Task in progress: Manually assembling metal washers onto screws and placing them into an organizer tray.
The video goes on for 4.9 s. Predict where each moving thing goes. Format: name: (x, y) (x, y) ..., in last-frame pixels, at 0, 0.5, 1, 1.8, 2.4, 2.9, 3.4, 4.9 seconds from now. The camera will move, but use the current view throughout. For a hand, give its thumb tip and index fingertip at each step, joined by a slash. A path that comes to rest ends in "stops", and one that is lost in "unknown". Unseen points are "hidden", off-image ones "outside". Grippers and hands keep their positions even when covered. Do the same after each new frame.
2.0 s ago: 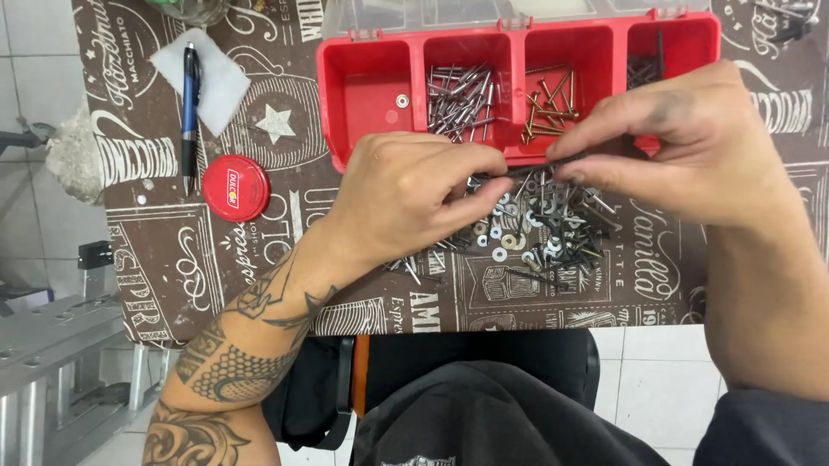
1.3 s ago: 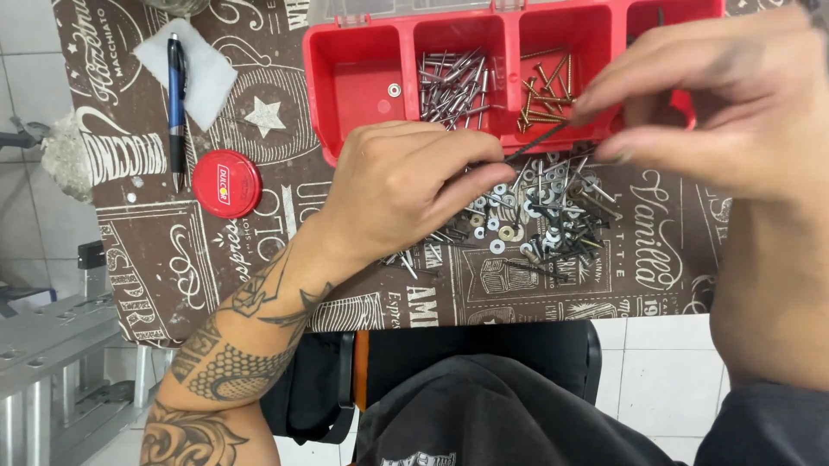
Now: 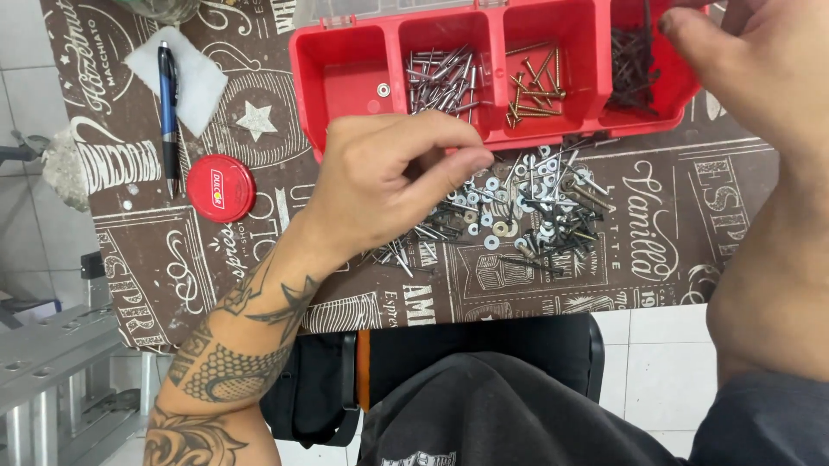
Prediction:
long black screw: (595, 68) (631, 35) hidden hidden hidden hidden hidden hidden
long black screw: hidden hidden hidden hidden (519, 118) (495, 148) outside hidden
left hand: (486, 159)/(483, 160) (471, 134)/(462, 140) (515, 200)/(489, 196) (491, 172)/(501, 151) (483, 148)/(484, 125) (497, 166)/(486, 144) (447, 118)/(450, 112) (486, 167)/(490, 160)
right hand: (680, 16)/(736, 65) (640, 48)/(646, 26) (569, 197)/(574, 180) (516, 221)/(513, 232) (571, 105)/(557, 98) (494, 150)/(498, 129) outside/(744, 26) (503, 177)/(509, 144)

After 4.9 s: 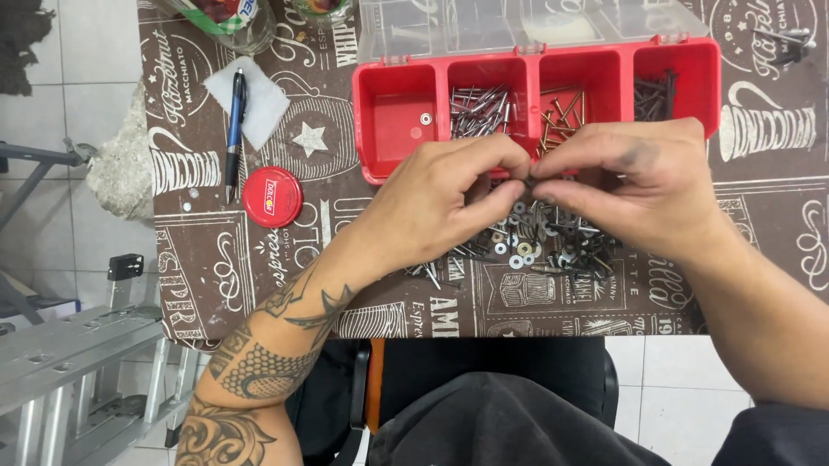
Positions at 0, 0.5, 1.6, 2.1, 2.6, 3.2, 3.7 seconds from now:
black screw: (530, 183) (664, 95) hidden hidden hidden hidden hidden
short thick bronze screw: hidden hidden outside (675, 30) (688, 26) (567, 100) (567, 100)
left hand: (519, 189)/(523, 183) (514, 172)/(515, 166) (517, 173)/(514, 155) (519, 173)/(517, 148) (513, 167)/(517, 148) (509, 162)/(509, 159) (464, 122)/(465, 133)
right hand: (534, 199)/(541, 170) (673, 105)/(673, 87) outside outside outside (788, 59)/outside (460, 251)/(447, 225)

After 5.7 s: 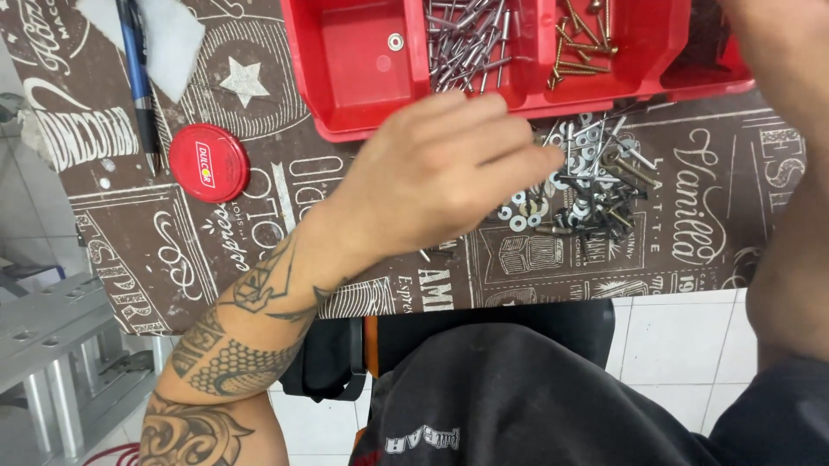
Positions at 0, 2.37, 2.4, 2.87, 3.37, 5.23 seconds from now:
left hand: (537, 149)/(536, 161) (485, 69)/(461, 90) (484, 67)/(462, 89) (486, 54)/(470, 77) (527, 122)/(485, 115) unknown

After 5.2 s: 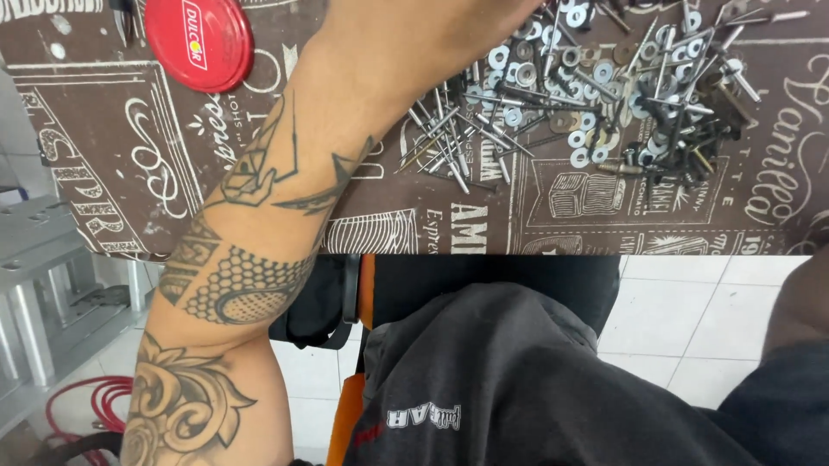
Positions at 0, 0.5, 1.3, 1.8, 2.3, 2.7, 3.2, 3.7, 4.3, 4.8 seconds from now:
pile of screws, rivets and washers: (576, 97) (576, 97) (531, 58) (522, 64) (507, 54) (554, 68) (548, 106) (524, 97) (547, 104) (547, 104)

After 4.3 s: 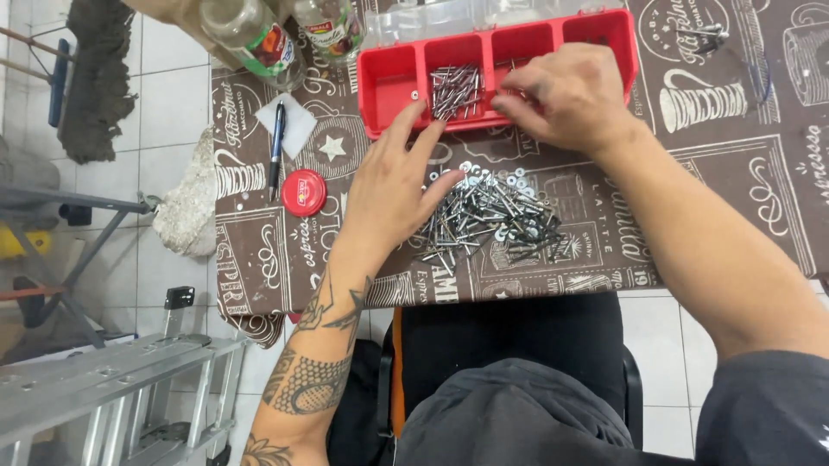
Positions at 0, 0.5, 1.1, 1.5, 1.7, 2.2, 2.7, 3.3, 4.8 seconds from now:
silver pop rivet: hidden hidden hidden hidden hidden (488, 141) (465, 103) hidden hidden
left hand: (462, 172)/(438, 122) (427, 76)/(411, 98) (462, 102)/(432, 132) (470, 102)/(439, 129) (469, 101)/(442, 129) (472, 139)/(452, 154) (455, 104)/(442, 112) (450, 89)/(436, 101) (459, 89)/(447, 95)
right hand: (488, 101)/(504, 87) (469, 193)/(488, 177) (486, 180)/(489, 175) (494, 211)/(486, 195) (485, 214)/(480, 197) (492, 139)/(496, 133) (505, 126)/(511, 112) (499, 129)/(508, 115) (499, 156)/(495, 143)

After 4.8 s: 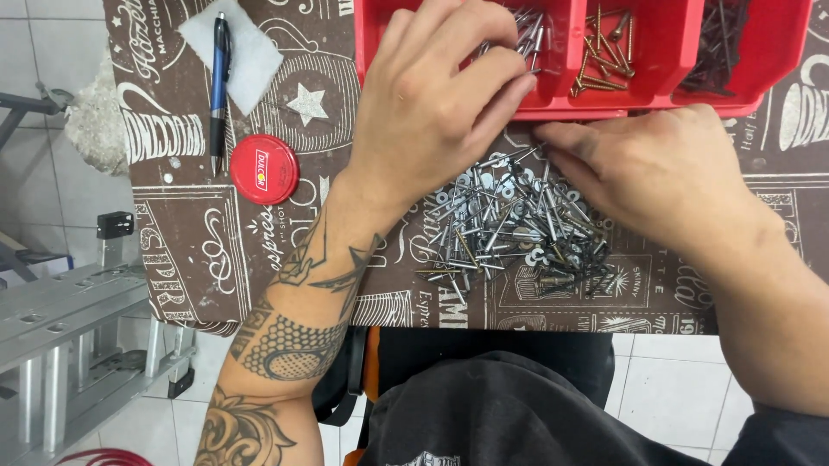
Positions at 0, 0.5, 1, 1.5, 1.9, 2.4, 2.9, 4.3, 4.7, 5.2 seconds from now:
silver pop rivet: (525, 154) (559, 119) (550, 49) hidden hidden hidden hidden hidden hidden hidden
silver pop rivet: hidden hidden hidden hidden hidden (567, 123) (588, 104) hidden hidden hidden
silver pop rivet: hidden hidden hidden hidden hidden hidden hidden (498, 175) (547, 121) (528, 72)
left hand: (529, 65)/(508, 73) (560, 120)/(522, 118) (527, 47)/(503, 64) (511, 50)/(492, 58) (548, 79)/(515, 90) (558, 125)/(538, 111) (562, 119)/(550, 112) (555, 83)/(528, 88) (556, 140)/(559, 112) (537, 59)/(483, 77)
right hand: (547, 153)/(543, 130) (583, 107)/(597, 94) (581, 107)/(603, 75) (562, 177)/(490, 179) (526, 154)/(512, 132) (578, 105)/(587, 93) (613, 91)/(620, 88) (513, 194)/(495, 184) (583, 114)/(589, 107) (619, 87)/(639, 54)

